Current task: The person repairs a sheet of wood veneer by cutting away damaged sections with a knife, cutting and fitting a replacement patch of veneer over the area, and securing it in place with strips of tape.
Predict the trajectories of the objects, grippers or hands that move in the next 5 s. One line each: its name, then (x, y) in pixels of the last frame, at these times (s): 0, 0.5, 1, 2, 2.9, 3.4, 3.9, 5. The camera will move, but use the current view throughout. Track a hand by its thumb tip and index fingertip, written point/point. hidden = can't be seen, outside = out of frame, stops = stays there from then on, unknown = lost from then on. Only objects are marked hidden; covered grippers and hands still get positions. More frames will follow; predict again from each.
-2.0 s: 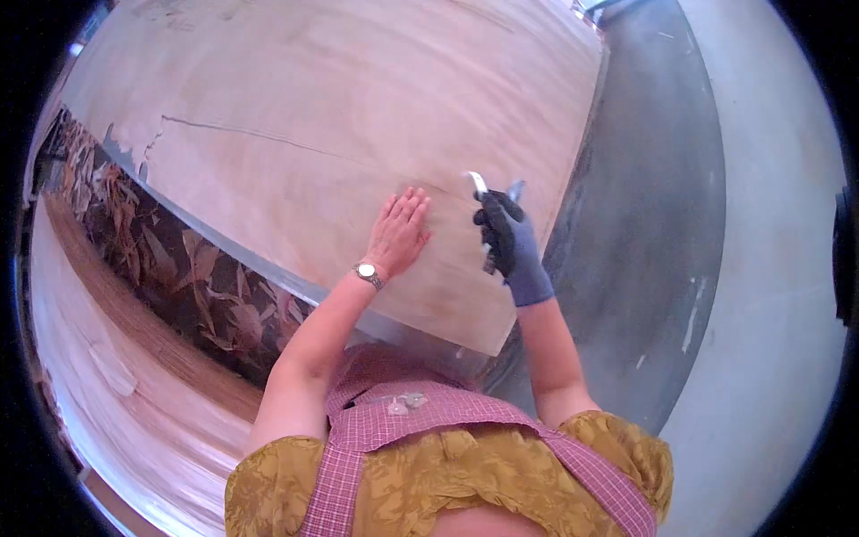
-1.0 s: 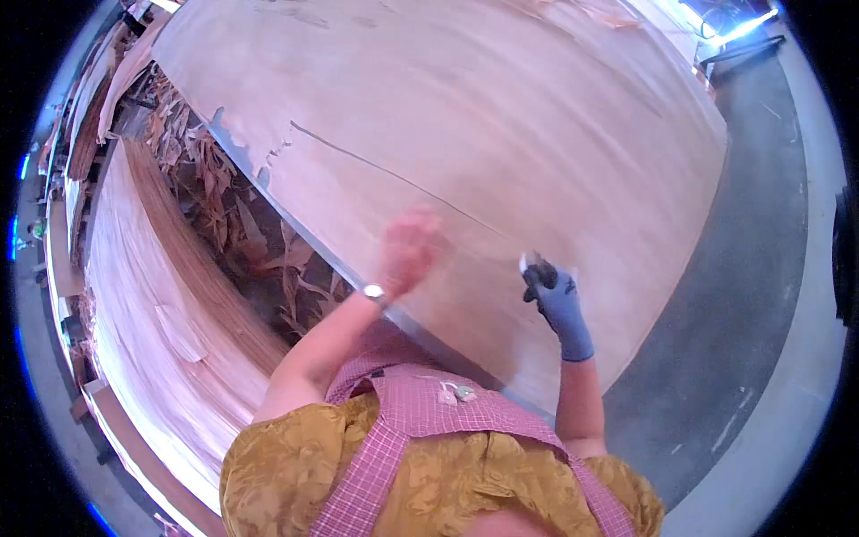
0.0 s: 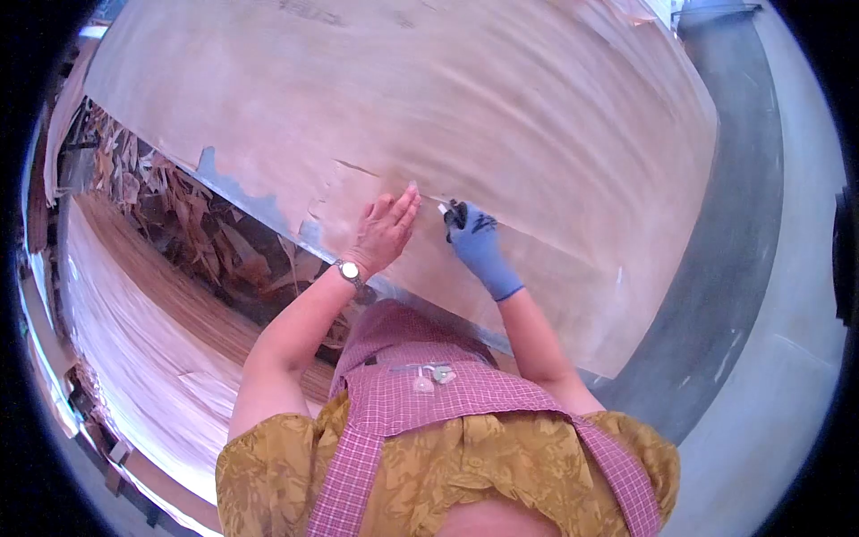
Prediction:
utility knife: (454, 215) (502, 225) (499, 183) (553, 149) (458, 141) (446, 137) (400, 262) (300, 262)
long curved veneer strip: (631, 11) (631, 11) (631, 11) outside (365, 143) (381, 113) (346, 147) (328, 146)
white tape strip: (442, 209) (486, 227) hidden hidden hidden hidden hidden hidden
left hand: (404, 223)/(417, 197) (463, 238)/(485, 217) (505, 108)/(508, 89) outside (353, 236)/(360, 218) (259, 63)/(271, 51) (217, 178)/(216, 159) (203, 181)/(195, 166)
right hand: (447, 211)/(456, 211) (495, 231)/(502, 230) (487, 201)/(499, 187) (549, 150)/(554, 142) (450, 142)/(464, 117) (460, 142)/(456, 119) (412, 259)/(397, 232) (299, 271)/(298, 238)

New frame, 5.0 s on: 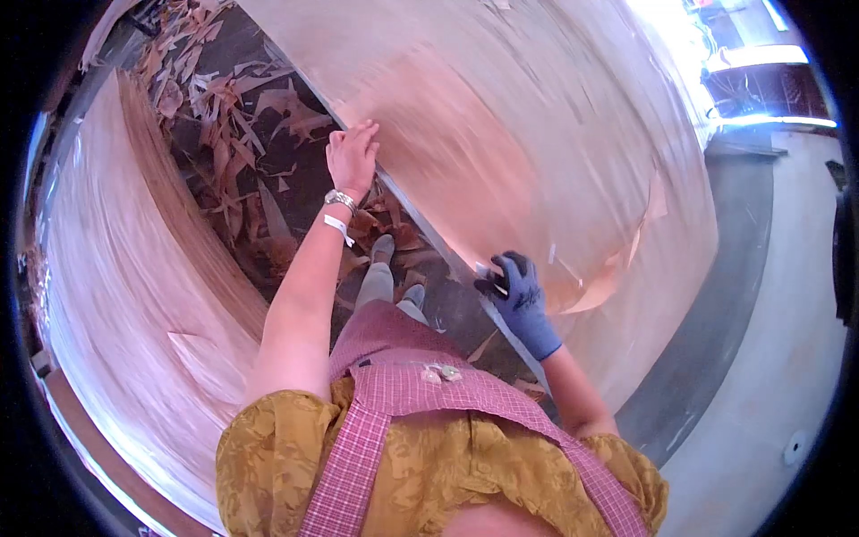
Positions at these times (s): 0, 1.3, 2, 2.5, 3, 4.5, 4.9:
utility knife: (491, 278) (399, 113) (503, 215) (504, 319) (551, 318) (445, 225) (462, 233)
long curved veneer strip: (463, 175) (490, 192) (490, 192) (490, 192) (590, 312) (598, 203) (598, 203)
white tape strip: hidden hidden hidden hidden hidden (406, 226) (436, 237)
left hand: (376, 147)/(376, 127) (374, 141)/(354, 102) (462, 191)/(468, 145) (461, 195)/(470, 147) (461, 194)/(471, 143) (460, 176)/(451, 137) (447, 170)/(455, 134)
right hand: (484, 285)/(499, 257) (410, 115)/(411, 108) (504, 225)/(508, 217) (502, 333)/(511, 319) (546, 321)/(555, 317) (429, 240)/(420, 231) (469, 253)/(469, 237)

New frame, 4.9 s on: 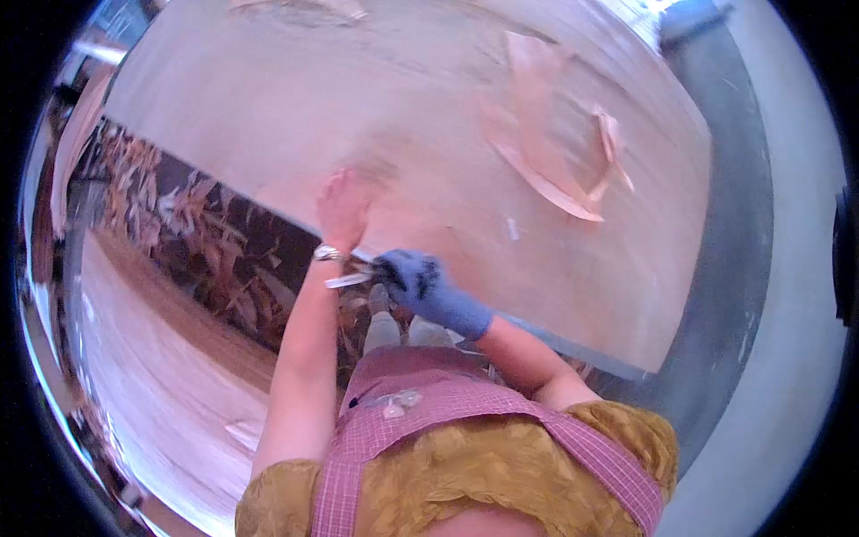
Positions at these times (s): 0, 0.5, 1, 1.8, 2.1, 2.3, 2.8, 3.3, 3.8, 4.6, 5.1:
utility knife: (370, 266) (337, 151) (313, 168) (412, 179) (409, 174) (437, 173) (479, 263) (499, 266) (539, 198) (555, 383) (468, 169)
long curved veneer strip: (544, 148) (544, 148) (544, 148) (544, 148) (544, 148) (544, 148) (544, 148) (544, 148) (536, 139) (602, 355) (573, 319)
white tape strip: (346, 281) (305, 183) (284, 191) (374, 182) (389, 184) (416, 190) (463, 273) (470, 275) (467, 294) stops
left hand: (362, 201)/(350, 167) (303, 210)/(291, 190) (286, 208)/(280, 179) (349, 206)/(357, 172) (372, 207)/(387, 182) (375, 203)/(385, 180) (426, 257)/(424, 226) (454, 297)/(461, 268) (450, 294)/(461, 270) (283, 73)/(287, 51) (172, 132)/(164, 144)
right hand: (386, 281)/(381, 265) (320, 173)/(321, 180) (296, 184)/(300, 190) (386, 188)/(390, 195) (396, 188)/(408, 192) (421, 191)/(434, 197) (467, 275)/(478, 274) (484, 276)/(502, 266) (531, 213)/(562, 184) (557, 379)/(578, 383) (466, 163)/(491, 159)

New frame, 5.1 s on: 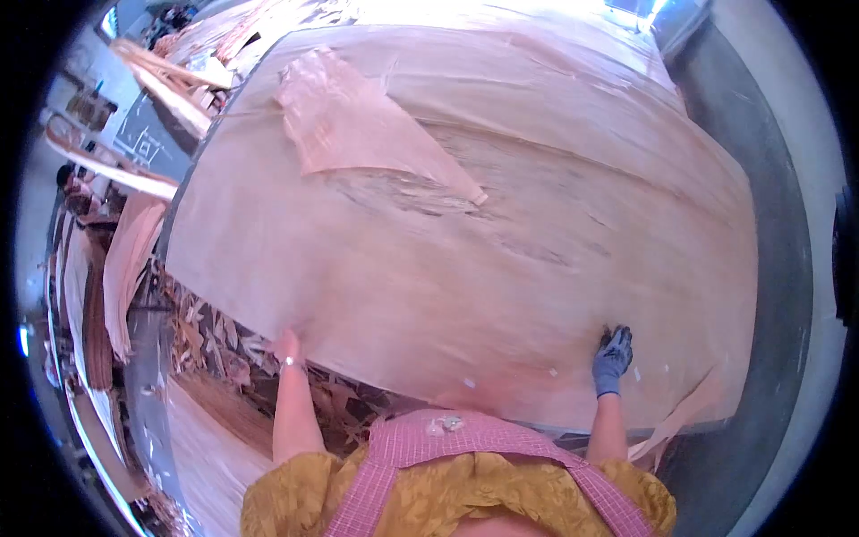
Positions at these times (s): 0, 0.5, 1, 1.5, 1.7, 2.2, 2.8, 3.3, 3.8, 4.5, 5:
utility knife: (607, 337) (637, 437) (645, 439) (636, 448) (633, 448) hidden hidden hidden (457, 397) (256, 356) (257, 371)
large veneer sheet: (456, 242) (547, 268) (563, 277) (565, 279) (554, 272) (543, 280) (490, 253) (473, 261) (418, 236) (380, 206) (356, 215)
long curved veneer strip: (682, 416) (682, 428) (684, 424) (688, 427) (689, 424) (684, 430) (678, 445) hidden hidden hidden hidden
left hand: (289, 323)/(278, 330) (278, 328)/(288, 335) (284, 316)/(292, 323) (303, 338)/(311, 354) (305, 337)/(312, 351) (302, 352)/(305, 355) (303, 358)/(304, 357) (276, 347)/(281, 345) (203, 281)/(211, 283) (159, 237)/(164, 239) (164, 275)/(170, 274)
right hand: (606, 333)/(621, 324) (638, 434)/(645, 444) (643, 430)/(641, 437) (656, 433)/(660, 430) (649, 432)/(652, 430) (636, 446)/(639, 444) (636, 450)/(631, 446) (633, 438)/(630, 435) (460, 391)/(474, 378) (260, 357)/(255, 339) (263, 378)/(257, 357)

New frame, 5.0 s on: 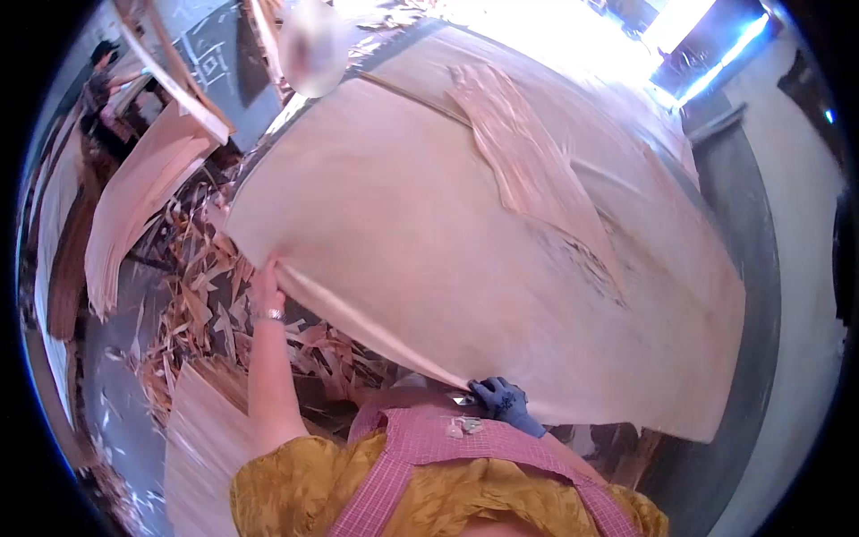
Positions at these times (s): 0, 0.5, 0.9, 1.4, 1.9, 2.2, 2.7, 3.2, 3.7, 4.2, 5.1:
utility knife: (467, 399) (490, 395) (618, 262) (641, 230) (609, 226) (605, 226) (632, 184) (661, 286) (654, 348) (652, 358) (665, 310)
large veneer sheet: (523, 248) (510, 281) (562, 269) (629, 302) stops
wide tapered veneer piece: (526, 158) (526, 158) (526, 158) (526, 158) (511, 173) (509, 170) (532, 159) (578, 257) (577, 295) (572, 317) (559, 290)
left hand: (275, 252)/(276, 251) (263, 327)/(270, 330) (349, 286)/(336, 274) (495, 290)/(488, 278) (515, 211)/(497, 194) (498, 182)/(482, 182) (546, 141)/(548, 144) (599, 287)/(600, 294) (591, 341)/(587, 347) (608, 358)/(603, 364) (622, 319)/(618, 300)
right hand: (476, 406)/(472, 384) (481, 410)/(479, 394) (618, 267)/(622, 258) (637, 237)/(638, 233) (610, 230)/(620, 220) (601, 229)/(611, 213) (634, 190)/(635, 188) (664, 287)/(662, 280) (659, 345)/(656, 337) (656, 359)/(654, 350) (663, 315)/(662, 314)

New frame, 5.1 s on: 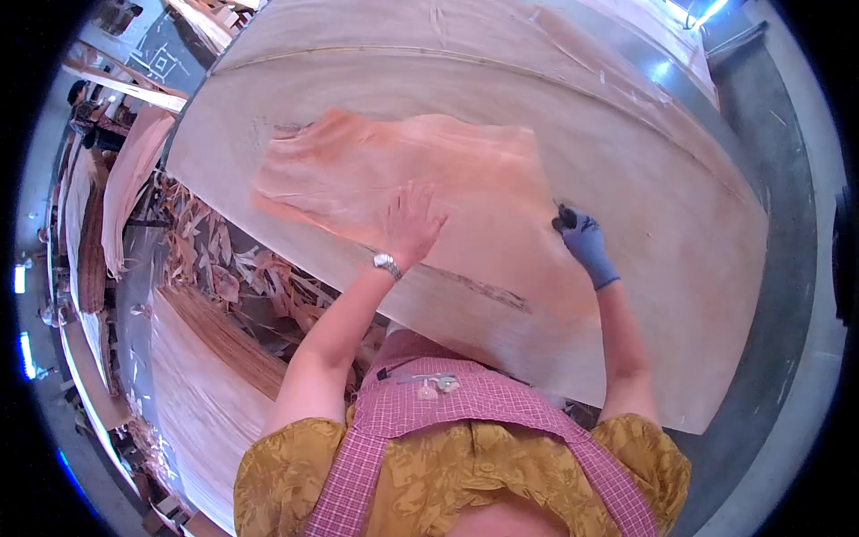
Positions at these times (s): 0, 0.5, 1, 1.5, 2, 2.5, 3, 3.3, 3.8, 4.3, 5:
utility knife: (564, 213) (578, 199) (581, 199) (518, 208) (368, 153) (287, 173) (321, 198) (330, 207) (470, 240) (594, 274) (349, 138)
wide tapered veneer piece: (423, 188) (432, 189) (429, 183) (429, 183) (429, 183) (429, 183) (429, 183) (429, 183) (437, 190) (447, 198) (366, 161)
left hand: (443, 216)/(430, 187) (444, 234)/(438, 195) (452, 229)/(448, 192) (438, 214)/(430, 175) (286, 174)/(266, 158) (280, 185)/(271, 168) (278, 181)/(270, 164) (307, 181)/(299, 163) (330, 191)/(313, 171) (313, 193)/(299, 175) (327, 185)/(305, 168)
right hand: (556, 221)/(562, 219) (567, 209)/(575, 212) (572, 205)/(584, 199) (514, 214)/(525, 190) (372, 168)/(367, 154) (293, 181)/(295, 168) (326, 210)/(331, 200) (336, 215)/(343, 206) (484, 252)/(487, 244) (598, 279)/(598, 277) (359, 144)/(352, 141)

